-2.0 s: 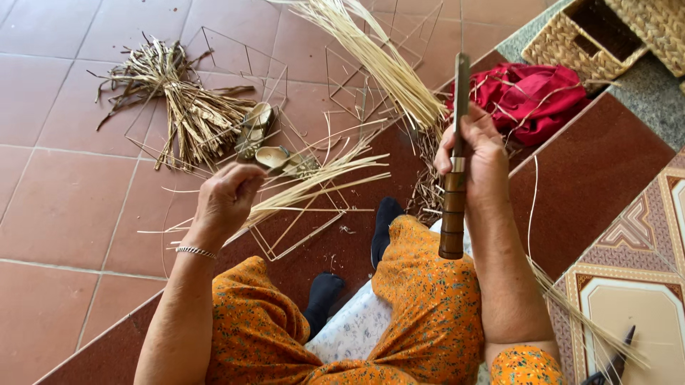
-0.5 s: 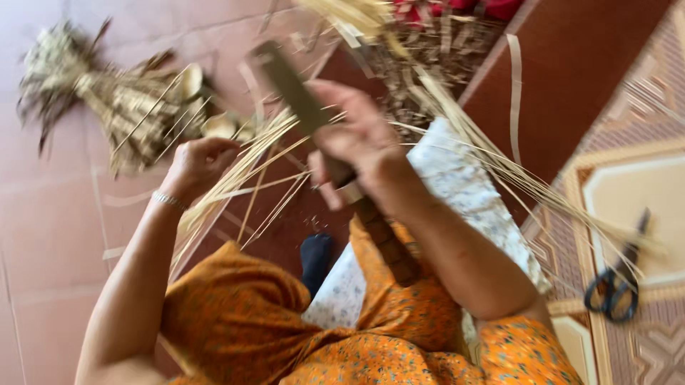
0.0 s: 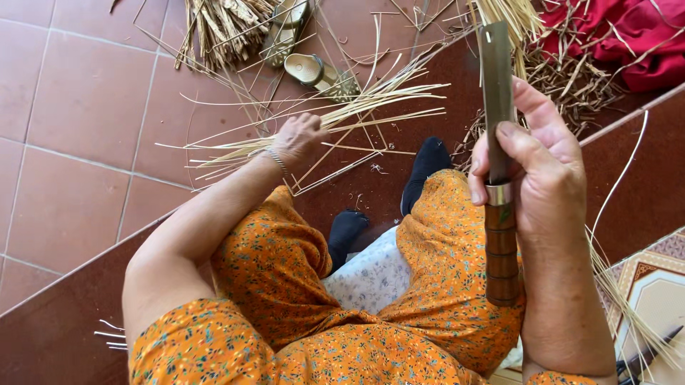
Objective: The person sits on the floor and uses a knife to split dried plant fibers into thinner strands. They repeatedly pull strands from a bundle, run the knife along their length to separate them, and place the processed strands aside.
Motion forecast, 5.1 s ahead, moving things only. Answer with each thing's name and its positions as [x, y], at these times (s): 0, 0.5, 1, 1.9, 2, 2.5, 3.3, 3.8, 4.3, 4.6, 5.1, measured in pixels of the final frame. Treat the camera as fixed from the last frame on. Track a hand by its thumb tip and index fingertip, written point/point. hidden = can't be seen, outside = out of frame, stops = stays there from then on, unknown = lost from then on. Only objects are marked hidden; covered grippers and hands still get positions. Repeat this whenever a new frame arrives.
knife with wooden handle: [499, 166] [504, 172] [422, 194] [428, 163] [397, 179] [430, 165] [408, 173] [421, 169] [322, 264] [300, 296] [325, 271]
long pale fiber strand: hidden [363, 145] outside [492, 46] [511, 37] [578, 47] [415, 92] [337, 121] [204, 257] [226, 277] [248, 273]
left hand: [313, 149]/[322, 140] [325, 129]/[322, 125] [319, 46]/[317, 36] [325, 124]/[329, 117] [336, 126]/[344, 117] [326, 133]/[339, 140] [364, 140]/[365, 128] [317, 147]/[322, 128] [241, 249]/[241, 236] [231, 274]/[245, 268] [241, 285]/[254, 274]
right hand: [508, 125]/[500, 80] [516, 127]/[507, 85] [408, 160]/[394, 84] [420, 116]/[407, 63] [374, 143]/[359, 97] [422, 120]/[413, 101] [396, 131]/[394, 116] [410, 126]/[407, 105] [295, 235]/[275, 199] [276, 267]/[265, 246] [309, 244]/[300, 222]

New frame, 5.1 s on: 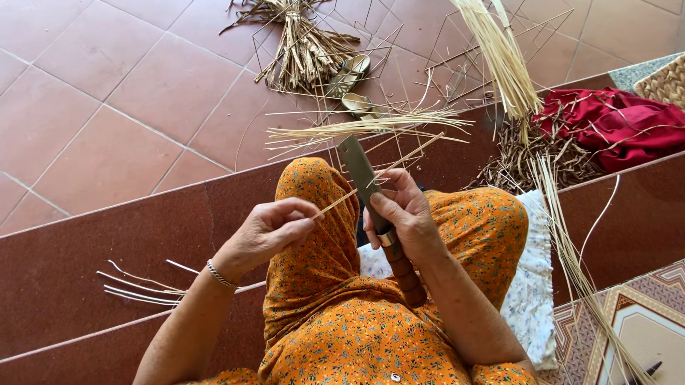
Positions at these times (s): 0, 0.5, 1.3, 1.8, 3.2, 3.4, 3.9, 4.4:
knife with wooden handle: [382, 222] [373, 236] [430, 206] [426, 256] [394, 252] [386, 258] stops
long pale fiber strand: [321, 213] [332, 216] [315, 231] [259, 229] [247, 224] [261, 225] [261, 234] [266, 237]
left hand: [310, 223]/[319, 220] [331, 225]/[332, 223] [307, 240]/[313, 239] [300, 228]/[311, 213] [354, 230]/[353, 228] [354, 232]/[354, 225] [356, 233]/[350, 228] [356, 233]/[352, 232]
right hand: [377, 197]/[374, 181] [366, 212]/[364, 201] [429, 179]/[429, 152] [439, 225]/[403, 194] [412, 239]/[378, 219] [403, 236]/[362, 221] [407, 239]/[362, 225] [405, 241]/[361, 230]

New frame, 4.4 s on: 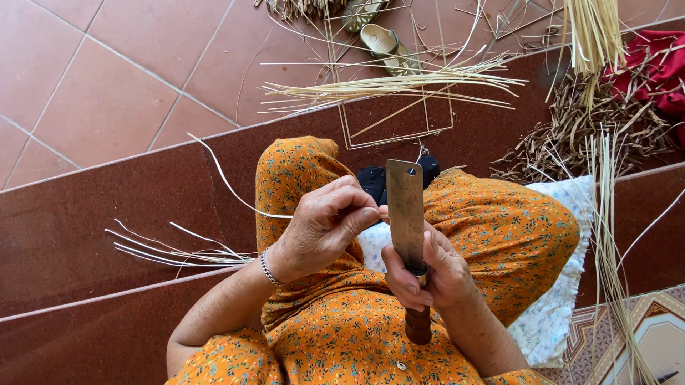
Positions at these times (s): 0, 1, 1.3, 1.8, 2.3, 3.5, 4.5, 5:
knife with wooden handle: [410, 251] [402, 249] [400, 244] [401, 245] [395, 242] [397, 236] [388, 233] [383, 233]
long pale fiber strand: [268, 215] [262, 217] [262, 219] [255, 199] [245, 201] [248, 201] [247, 212] [186, 210]
left hand: [378, 216]/[372, 213] [377, 217]/[370, 214] [375, 213]/[371, 209] [373, 213]/[360, 207] [373, 214]/[363, 211] [371, 207]/[359, 211] [384, 220]/[350, 215] [362, 213]/[354, 215]
right hand: [438, 234]/[383, 209] [425, 228]/[382, 210] [422, 221]/[380, 204] [421, 218]/[374, 209] [419, 219]/[374, 212] [419, 209]/[374, 204] [411, 209]/[373, 205] [403, 212]/[375, 217]

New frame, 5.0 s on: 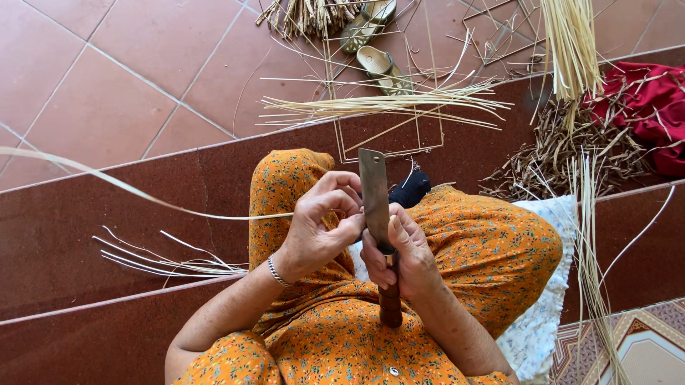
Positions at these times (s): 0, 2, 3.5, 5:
knife with wooden handle: [381, 237] hidden [438, 248] [471, 167]
long pale fiber strand: [193, 212] [182, 253] [412, 223] [374, 157]
left hand: [361, 218]/[353, 220] [339, 338]/[358, 323] [397, 225]/[371, 210] [365, 160]/[363, 155]
right hand: [400, 217]/[374, 222] [543, 349]/[474, 321] [470, 253]/[412, 203] [508, 131]/[455, 122]

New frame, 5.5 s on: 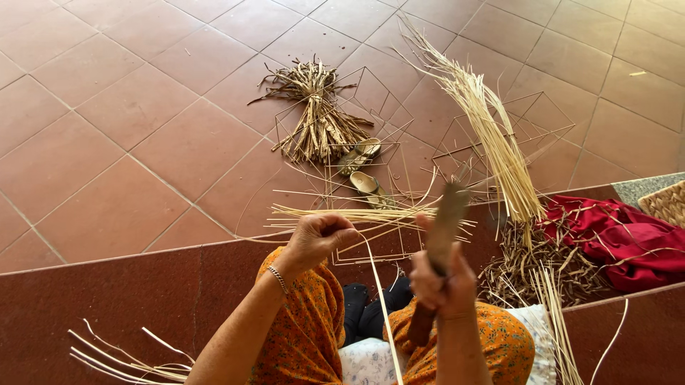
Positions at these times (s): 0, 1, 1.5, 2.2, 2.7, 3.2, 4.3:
knife with wooden handle: [437, 262] [426, 249] [410, 255] [410, 253] [415, 249] [418, 249] [395, 247]
long pale fiber strand: [364, 238] [383, 224] [386, 226] [394, 225] [378, 227] [378, 229] [374, 231]
left hand: [356, 236]/[355, 234] [375, 226]/[377, 223] [375, 221]/[373, 221] [374, 227]/[375, 226] [369, 226]/[369, 225] [366, 225]/[364, 225] [362, 230]/[367, 227]
right hand: [459, 245]/[418, 222] [444, 226]/[423, 225] [425, 227]/[399, 228] [423, 226]/[397, 221] [425, 218]/[402, 216] [430, 219]/[404, 212] [396, 221]/[380, 222]

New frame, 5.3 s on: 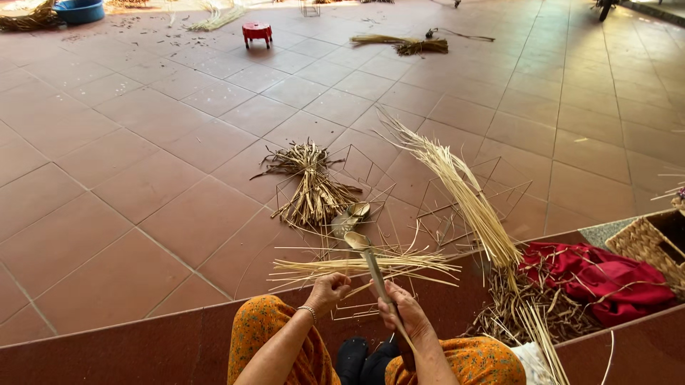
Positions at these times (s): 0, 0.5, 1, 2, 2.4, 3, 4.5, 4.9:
knife with wooden handle: [390, 305] [395, 302] [406, 302] outside outside outside [402, 324] [391, 316]
long pale fiber strand: [362, 289] [384, 276] [405, 246] [563, 325] outside hidden hidden hidden
long pale fiber strand: hidden hidden hidden hidden hidden hidden [328, 267] [406, 274]
left hand: [349, 286]/[349, 283] [362, 294]/[364, 298] [360, 292]/[363, 296] [366, 316]/[372, 315] [362, 322]/[366, 322] [354, 310]/[355, 312] [332, 263]/[332, 265] [360, 278]/[362, 276]
right hand: [386, 277]/[371, 279] [399, 278]/[381, 273] [420, 287]/[403, 276] outside outside outside [400, 298]/[397, 284] [387, 294]/[387, 276]

